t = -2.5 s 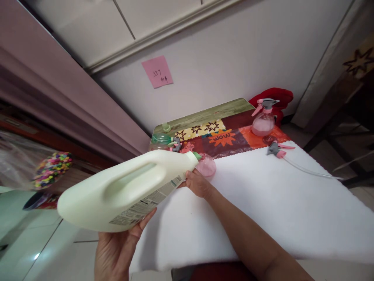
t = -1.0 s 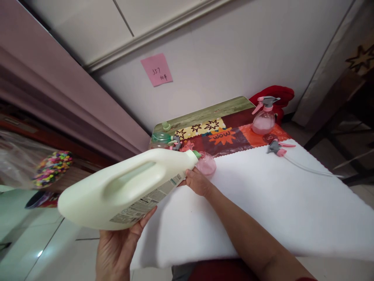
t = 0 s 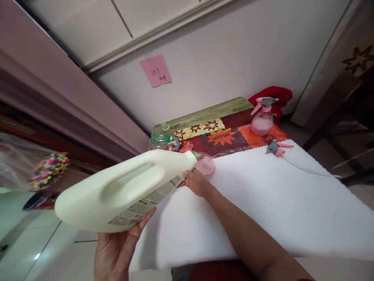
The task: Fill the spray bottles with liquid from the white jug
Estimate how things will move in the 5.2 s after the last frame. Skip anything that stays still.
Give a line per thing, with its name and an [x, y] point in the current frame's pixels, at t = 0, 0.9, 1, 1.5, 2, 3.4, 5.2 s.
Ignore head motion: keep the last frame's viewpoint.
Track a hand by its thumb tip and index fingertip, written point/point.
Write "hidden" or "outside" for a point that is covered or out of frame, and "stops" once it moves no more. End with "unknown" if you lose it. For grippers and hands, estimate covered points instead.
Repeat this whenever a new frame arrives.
white jug with green spout: [127, 190] [126, 191] [126, 191] [126, 191] [125, 191] [124, 191] [141, 175]
left hand: [102, 212]/[115, 188] [101, 212]/[115, 188] [100, 212]/[114, 188] [102, 212]/[115, 187] [104, 212]/[118, 189] [104, 211]/[115, 186] [154, 200]/[160, 192]
right hand: [184, 173]/[177, 165] [183, 172]/[177, 165] [183, 172]/[177, 165] [184, 172]/[177, 165] [184, 172]/[177, 165] [184, 173]/[177, 165] [114, 195]/[127, 160]

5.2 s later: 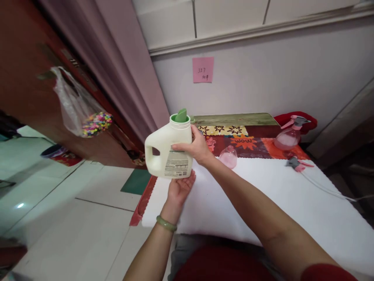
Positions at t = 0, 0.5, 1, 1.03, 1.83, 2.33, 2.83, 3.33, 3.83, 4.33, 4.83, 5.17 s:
translucent pink spray bottle: [228, 158] [228, 158] [228, 158] [228, 158] [228, 156] [233, 166] [226, 168] [229, 169] stops
pink and grey spray head with tube: [296, 164] [296, 164] [296, 164] [294, 161] [294, 156] [316, 96] [288, 113] [262, 139] [259, 145] [256, 153] stops
left hand: [179, 173]/[185, 168] [212, 186]/[208, 182] [235, 171]/[218, 157] [237, 170]/[219, 156] [238, 166]/[223, 153] [230, 173]/[226, 164] [216, 165]/[226, 164] [218, 165]/[226, 164] [217, 164]/[227, 165] [217, 164]/[228, 165] [218, 165]/[228, 163] [220, 168]/[228, 164]
right hand: [173, 148]/[181, 128] [171, 158]/[182, 132] [293, 160]/[294, 161] [295, 160]/[297, 161] [293, 158]/[297, 160] [331, 96]/[315, 103] [295, 116]/[289, 119] [258, 144]/[258, 142] [257, 152]/[253, 147] [254, 159]/[250, 154] stops

